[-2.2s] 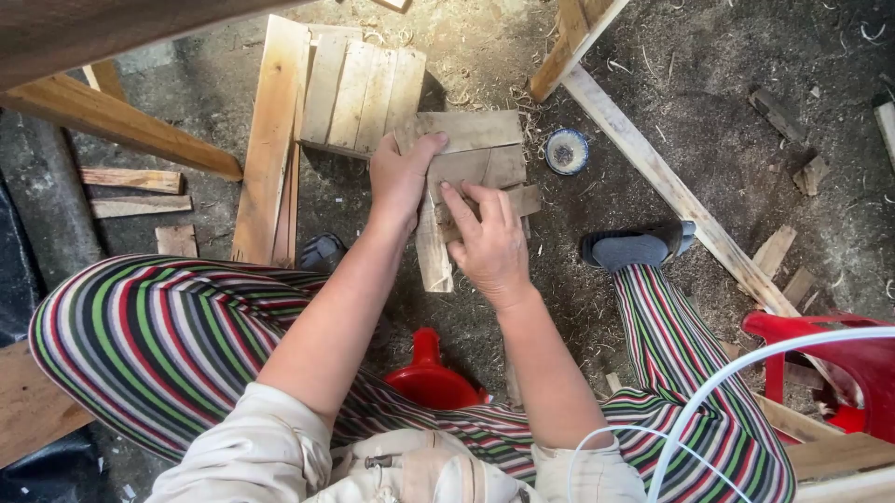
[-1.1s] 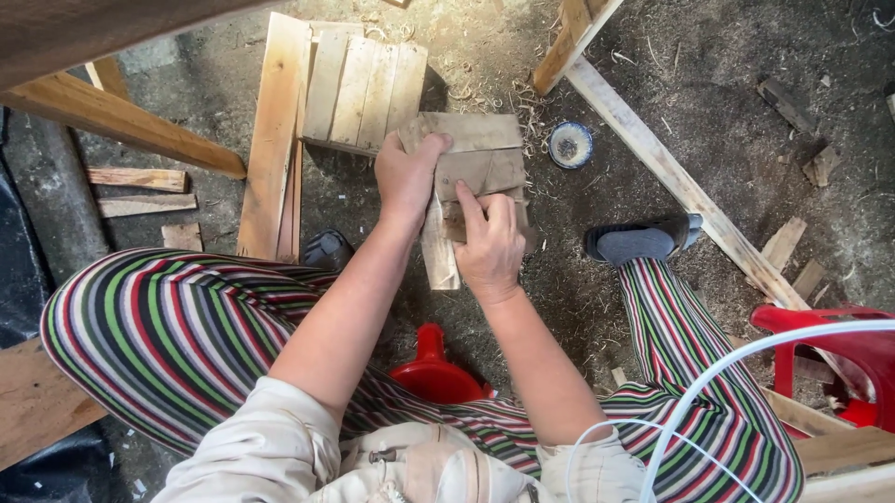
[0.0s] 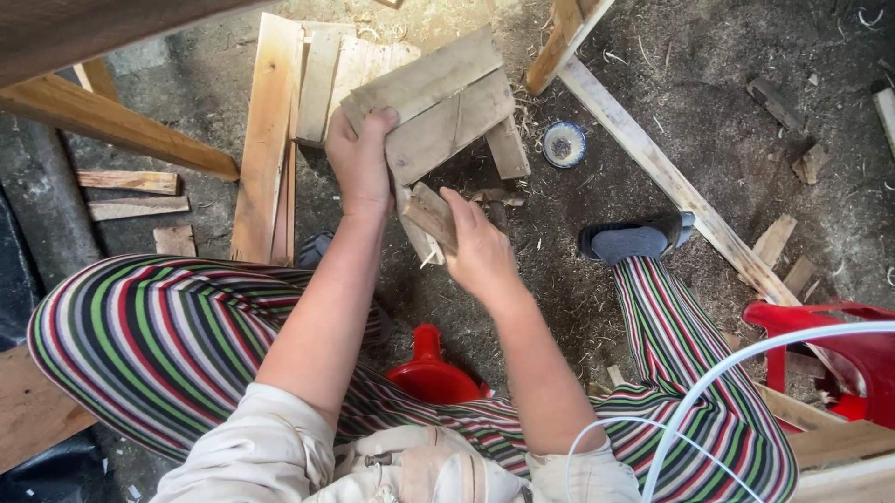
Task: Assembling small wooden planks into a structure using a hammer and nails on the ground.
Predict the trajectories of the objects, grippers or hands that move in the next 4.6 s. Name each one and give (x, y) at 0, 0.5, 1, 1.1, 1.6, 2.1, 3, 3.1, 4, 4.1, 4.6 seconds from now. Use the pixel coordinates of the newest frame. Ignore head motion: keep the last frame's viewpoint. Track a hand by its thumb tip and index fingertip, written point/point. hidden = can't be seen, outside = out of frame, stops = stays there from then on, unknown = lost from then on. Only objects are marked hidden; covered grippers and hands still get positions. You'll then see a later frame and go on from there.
partly assembled wooden plank frame: (441, 129) (408, 113) (451, 135) (461, 151) (458, 153) (444, 152) (463, 167) (466, 166) (496, 148) (498, 148) (498, 155)
left hand: (389, 111)/(369, 102) (347, 105)/(342, 99) (386, 112)/(387, 108) (402, 112)/(395, 115) (402, 117)/(398, 123) (416, 119)/(391, 125) (427, 127)/(415, 138) (425, 125)/(415, 136) (453, 141)/(448, 169) stops
right hand: (449, 242)/(443, 188) (450, 241)/(458, 225) (450, 258)/(467, 239) (445, 261)/(469, 237) (450, 260)/(476, 239) (440, 256)/(449, 242) (443, 261)/(447, 246) (443, 258)/(446, 245) (465, 244)/(478, 229) stops

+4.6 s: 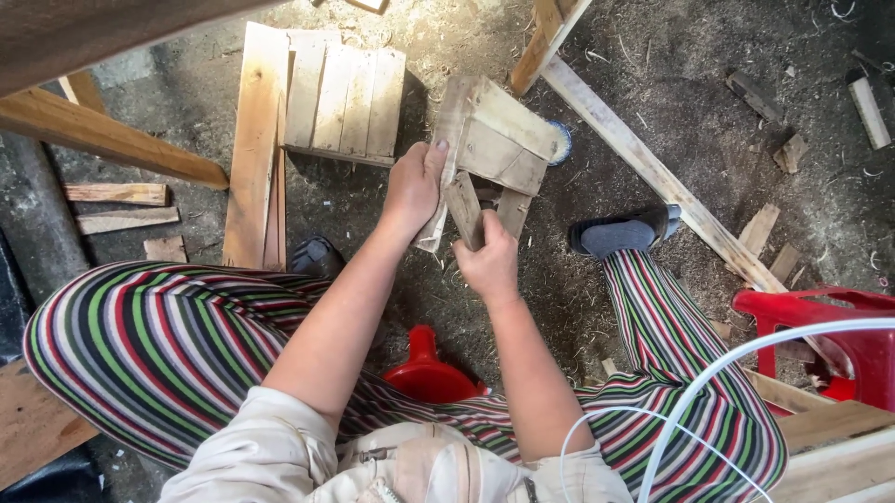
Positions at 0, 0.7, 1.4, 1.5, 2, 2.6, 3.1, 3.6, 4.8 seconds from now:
partly assembled wooden plank frame: (489, 154) (493, 159) (507, 159) (507, 157) (487, 153) (470, 166) (445, 199) (440, 204) (383, 174)
claw hammer with wooden handle: (496, 263) (496, 263) (496, 263) (496, 263) (496, 263) (496, 263) (496, 263) (496, 263) (538, 261)
left hand: (443, 142)/(441, 170) (457, 165)/(473, 174) (475, 177)/(496, 189) (473, 176)/(493, 186) (435, 128)/(444, 148) (440, 137)/(438, 161) (411, 119)/(420, 94) (406, 130)/(408, 100) (297, 153)/(328, 162)
right hand: (460, 241)/(472, 226) (466, 227)/(479, 216) (459, 232)/(492, 211) (459, 230)/(495, 208) (462, 245)/(476, 220) (455, 257)/(457, 237) (466, 233)/(457, 218) (448, 247)/(442, 229) (503, 232)/(512, 223)

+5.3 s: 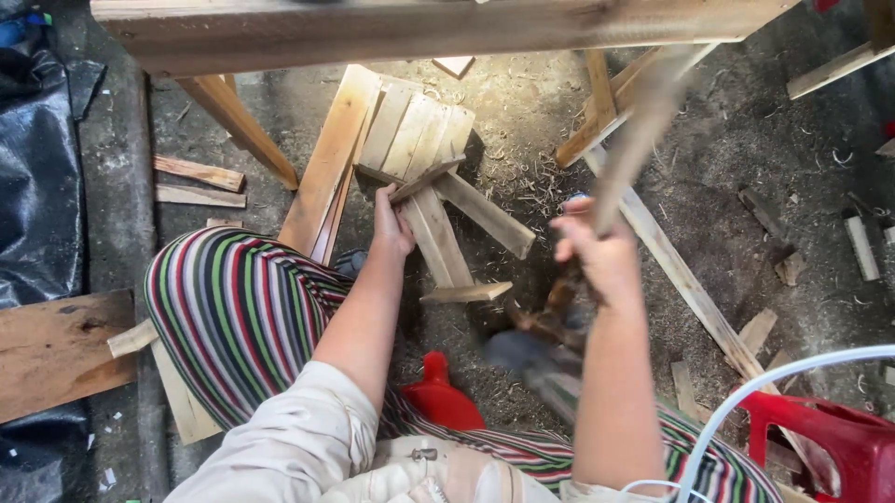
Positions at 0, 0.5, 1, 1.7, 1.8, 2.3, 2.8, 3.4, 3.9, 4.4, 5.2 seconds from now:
partly assembled wooden plank frame: (445, 228) (420, 228) (429, 234) (431, 242) (427, 249) (403, 259) (401, 272) (405, 274) (402, 279) stops
claw hammer with wooden handle: (608, 203) (480, 206) (494, 214) (539, 227) (555, 229) (558, 269) (539, 282) (515, 376) (480, 279) (458, 278) (453, 278)
left hand: (390, 177)/(404, 187) (366, 214)/(364, 226) (391, 215)/(388, 212) (387, 222)/(385, 216) (379, 224)/(376, 224) (364, 223)/(352, 221) (369, 232)/(361, 232) (372, 226)/(365, 237) (366, 227)/(361, 243) (368, 224)/(363, 243) (358, 228)/(361, 243)
right hand: (563, 218)/(572, 205) (460, 241)/(469, 233) (463, 240)/(478, 244) (509, 243)/(517, 243) (527, 242)/(535, 241) (535, 246)/(541, 249) (548, 285)/(538, 264) (498, 334)/(502, 332) (477, 275)/(496, 234) (460, 284)/(478, 244) (458, 283)/(475, 242)

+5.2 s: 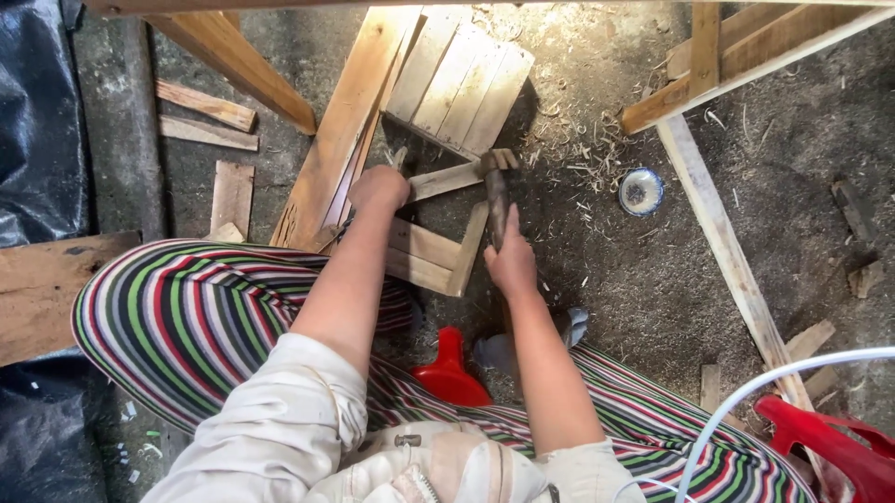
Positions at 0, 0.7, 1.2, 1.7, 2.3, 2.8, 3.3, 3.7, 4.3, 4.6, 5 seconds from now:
partly assembled wooden plank frame: (428, 243) (421, 235) (439, 254) (450, 271) (467, 259) (448, 255) (449, 266) stops
claw hammer with wooden handle: (502, 254) (543, 261) (552, 318) stops
left hand: (389, 178)/(391, 195) (390, 183)/(380, 190) (438, 201)/(437, 193) (452, 219)/(452, 211) (465, 213)/(449, 151) (499, 200)/(490, 188) (496, 207)/(494, 195) (506, 206)/(498, 198) (510, 208)/(501, 202) stops
right hand: (491, 249)/(514, 206) (525, 242)/(557, 211) (548, 198)/(537, 193) (529, 194)/(520, 209) (514, 194)/(502, 215) (507, 196)/(497, 207) (510, 199)/(501, 217) (517, 199)/(509, 219) (525, 202)/(517, 221) stops

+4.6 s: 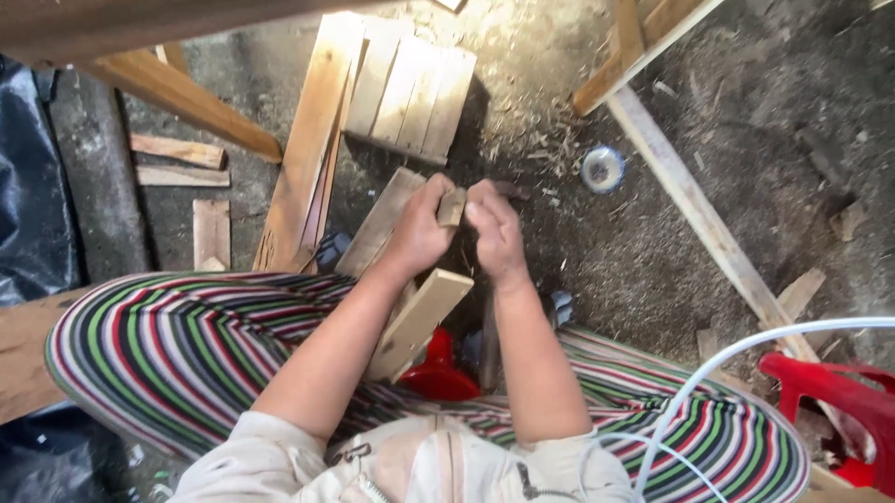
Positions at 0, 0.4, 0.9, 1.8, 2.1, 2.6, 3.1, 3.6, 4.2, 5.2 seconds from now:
partly assembled wooden plank frame: (413, 279) (410, 280) (403, 287) (391, 300) (391, 305) (396, 339) (368, 309) (375, 336) (380, 346) (398, 356)
claw hammer with wooden handle: (491, 310) (491, 310) (491, 310) (491, 310) (491, 310) (491, 310) (491, 310) (608, 157) (601, 171) (562, 223)
left hand: (460, 215)/(452, 208) (463, 215)/(451, 209) (455, 204)/(449, 212) (452, 216)/(439, 215) (456, 220)/(443, 216) (446, 244)/(446, 220) (405, 186)/(402, 197) (436, 211)/(434, 222) (432, 202)/(456, 210) (448, 217)/(474, 215)
right hand: (463, 206)/(463, 224) (460, 206)/(460, 228) (457, 209)/(459, 232) (435, 207)/(445, 235) (445, 211)/(455, 237) (454, 216)/(456, 227) (496, 257)/(475, 245) (599, 166)/(606, 164) (597, 183)/(588, 183) (612, 212)/(608, 212)

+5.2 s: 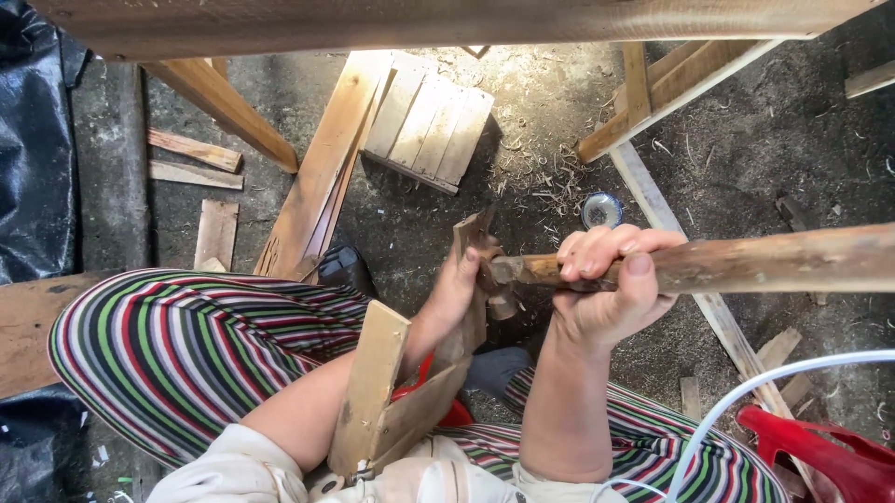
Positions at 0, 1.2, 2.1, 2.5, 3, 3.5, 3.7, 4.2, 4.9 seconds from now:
partly assembled wooden plank frame: (408, 370) (412, 376) (385, 363) (383, 357) (386, 352) (395, 348) (395, 341) (392, 310) (395, 296)
claw hammer with wooden handle: (664, 268) hidden (501, 202) (607, 216) (542, 292) stops
small metal nail: hidden hidden (528, 270) (526, 262) (531, 264) (527, 258) (549, 248) (631, 203) hidden
left hand: (473, 240)/(493, 240) (520, 320)/(505, 308) (503, 293)/(475, 276) (499, 289)/(470, 269) (494, 288)/(473, 268) (482, 281)/(468, 262) (482, 277)/(463, 260) (439, 186)/(437, 195) (309, 156)/(316, 104)
right hand: (645, 254)/(639, 253) (683, 212)/(665, 216) (539, 289)/(544, 265) (565, 246)/(595, 230) (546, 252)/(542, 256) (524, 257)/(535, 272) (555, 251)/(559, 255) (625, 212)/(626, 208) (480, 280)/(458, 264)

